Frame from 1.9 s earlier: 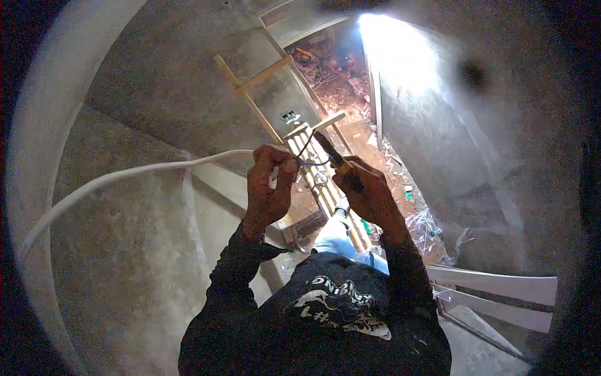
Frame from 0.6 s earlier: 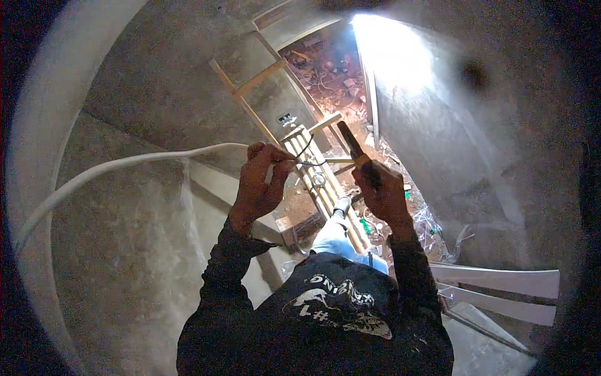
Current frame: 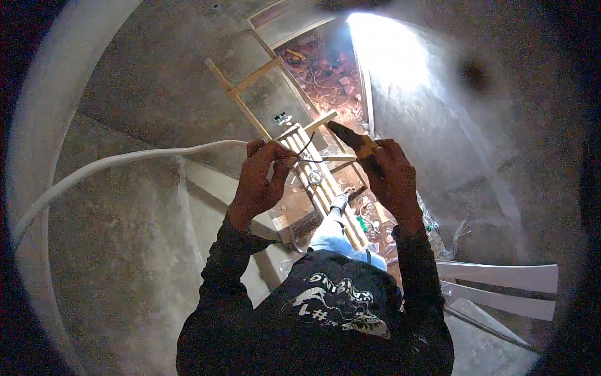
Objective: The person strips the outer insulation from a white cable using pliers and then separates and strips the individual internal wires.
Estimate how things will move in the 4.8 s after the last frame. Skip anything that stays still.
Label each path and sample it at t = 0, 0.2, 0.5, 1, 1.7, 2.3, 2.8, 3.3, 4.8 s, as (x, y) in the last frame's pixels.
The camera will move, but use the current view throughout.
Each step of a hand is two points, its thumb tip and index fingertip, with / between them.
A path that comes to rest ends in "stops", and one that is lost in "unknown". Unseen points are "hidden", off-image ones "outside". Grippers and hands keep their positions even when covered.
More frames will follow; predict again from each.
yellow and black pliers: (365, 148) (360, 146) (371, 142) (372, 160) (340, 176) (347, 174) (352, 171) (348, 159) (348, 163)
white electrical cable: (136, 155) (137, 156) (137, 157) (140, 164) (144, 168) (148, 172) (147, 166) (147, 172) (146, 174)
left hand: (289, 156)/(291, 154) (290, 158)/(292, 157) (292, 155)/(293, 154) (293, 148)/(292, 146) (300, 151)/(297, 151) (299, 144)/(296, 148) (304, 144)/(302, 139) (314, 147)/(315, 144) (313, 148)/(309, 145)
right hand: (364, 154)/(369, 146) (364, 156)/(373, 148) (370, 151)/(374, 142) (363, 173)/(363, 170) (334, 192)/(334, 186) (342, 185)/(345, 172) (345, 183)/(348, 173) (342, 172)/(344, 167) (342, 174)/(345, 162)

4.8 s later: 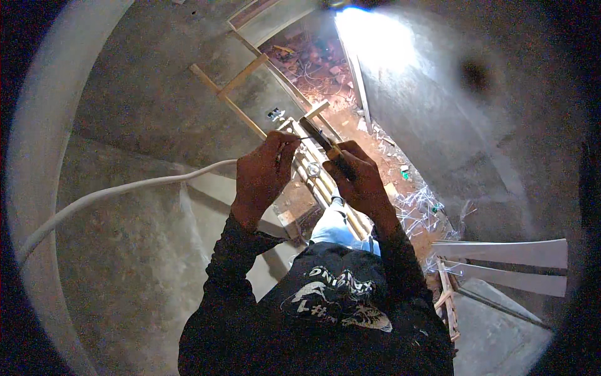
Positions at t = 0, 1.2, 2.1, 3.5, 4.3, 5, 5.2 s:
yellow and black pliers: (332, 151) (327, 108) (340, 65) (317, 109) (312, 75) (372, 152) (329, 151)
white electrical cable: (138, 184) (138, 150) (134, 102) (125, 143) (124, 110) (102, 152) (103, 166)
left hand: (294, 140)/(290, 138) (301, 111)/(293, 109) (317, 77)/(308, 73) (279, 114)/(274, 112) (283, 85)/(275, 84) (235, 99)/(229, 95) (232, 115)/(225, 112)
right hand: (328, 163)/(330, 151) (330, 112)/(337, 122) (358, 69)/(364, 73) (317, 117)/(315, 119) (308, 73)/(327, 87) (364, 168)/(371, 147) (325, 151)/(324, 165)

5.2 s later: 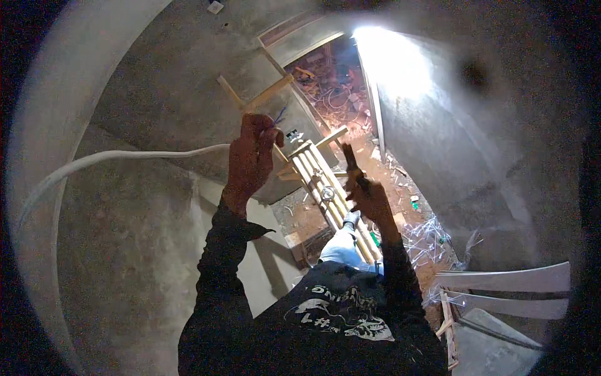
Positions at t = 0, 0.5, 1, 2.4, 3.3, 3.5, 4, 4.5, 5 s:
yellow and black pliers: (355, 174) (313, 153) (321, 146) (342, 157) (342, 145) (343, 138) (336, 94) (418, 149) (328, 125)
white electrical cable: (131, 154) (127, 153) (137, 159) (143, 158) (147, 152) (146, 161) (153, 129) (97, 168) (124, 149)
left hand: (274, 127)/(266, 123) (281, 135)/(273, 132) (282, 138)/(276, 136) (287, 141)/(281, 137) (307, 143)/(303, 139) (317, 139)/(312, 136) (327, 103)/(319, 99) (229, 113)/(232, 120) (284, 118)/(280, 124)
right hand: (352, 174)/(347, 188) (309, 162)/(303, 177) (319, 150)/(318, 150) (335, 170)/(331, 182) (333, 150)/(342, 160) (336, 142)/(348, 152) (337, 105)/(346, 110) (410, 153)/(407, 154) (334, 124)/(332, 147)

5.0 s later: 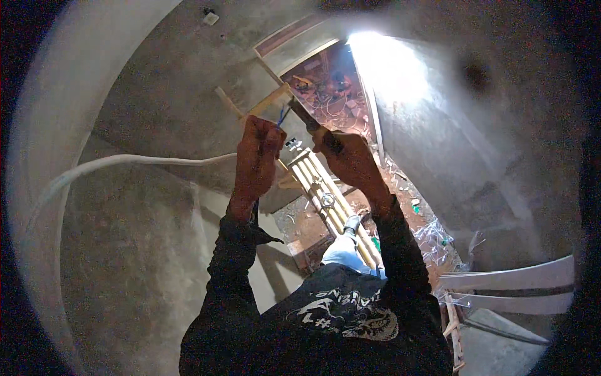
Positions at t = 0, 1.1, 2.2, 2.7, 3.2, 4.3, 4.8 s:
yellow and black pliers: (317, 131) (427, 150) (302, 138) (306, 130) (424, 139) (295, 144) (302, 142)
white electrical cable: (131, 158) (101, 188) (127, 163) (129, 153) (103, 187) (122, 158) (124, 155)
left hand: (275, 127)/(272, 132) (208, 139)/(209, 147) (262, 144)/(261, 150) (272, 141)/(268, 145) (207, 149)/(212, 157) (258, 150)/(257, 154) (264, 146)/(261, 152)
right hand: (322, 129)/(324, 151) (415, 148)/(413, 147) (299, 143)/(306, 155) (299, 144)/(317, 142) (414, 139)/(413, 133) (291, 161)/(299, 160) (297, 159)/(302, 152)

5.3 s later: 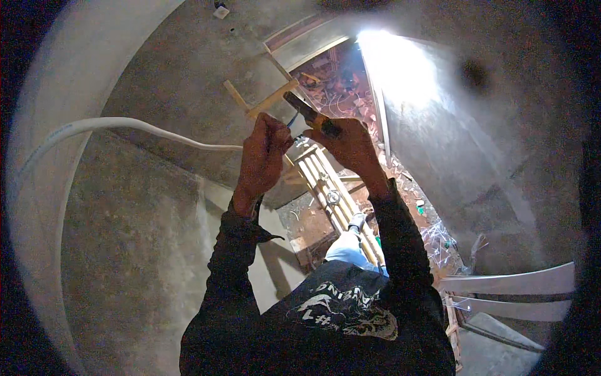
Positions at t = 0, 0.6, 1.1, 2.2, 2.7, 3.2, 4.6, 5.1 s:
yellow and black pliers: (317, 119) (355, 128) (310, 127) (303, 105) (417, 128) (409, 221) (340, 203) (337, 201)
white electrical cable: (131, 122) (113, 125) (116, 125) (128, 150) (112, 152) (152, 163) hidden hidden
left hand: (283, 124)/(279, 129) (246, 120)/(247, 129) (249, 124)/(250, 135) (277, 112)/(281, 126) (215, 137)/(225, 150) (239, 138)/(243, 136) unknown
right hand: (310, 128)/(321, 135) (348, 134)/(347, 137) (303, 136)/(306, 146) (296, 113)/(311, 118) (401, 127)/(396, 128) (403, 225)/(407, 231) (340, 204)/(342, 204) (332, 202)/(336, 200)

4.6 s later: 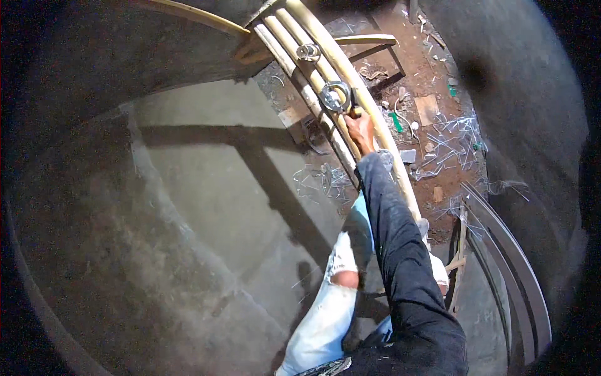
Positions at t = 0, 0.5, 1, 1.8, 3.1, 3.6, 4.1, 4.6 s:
yellow and black pliers: (355, 110) (347, 100) (382, 168) hidden hidden hidden hidden hidden
round metal light fixture: (335, 97) (341, 94) (336, 168) hidden hidden hidden hidden hidden
right hand: (355, 113)/(359, 111) (339, 104)/(347, 98) (359, 166)/(364, 169) unknown

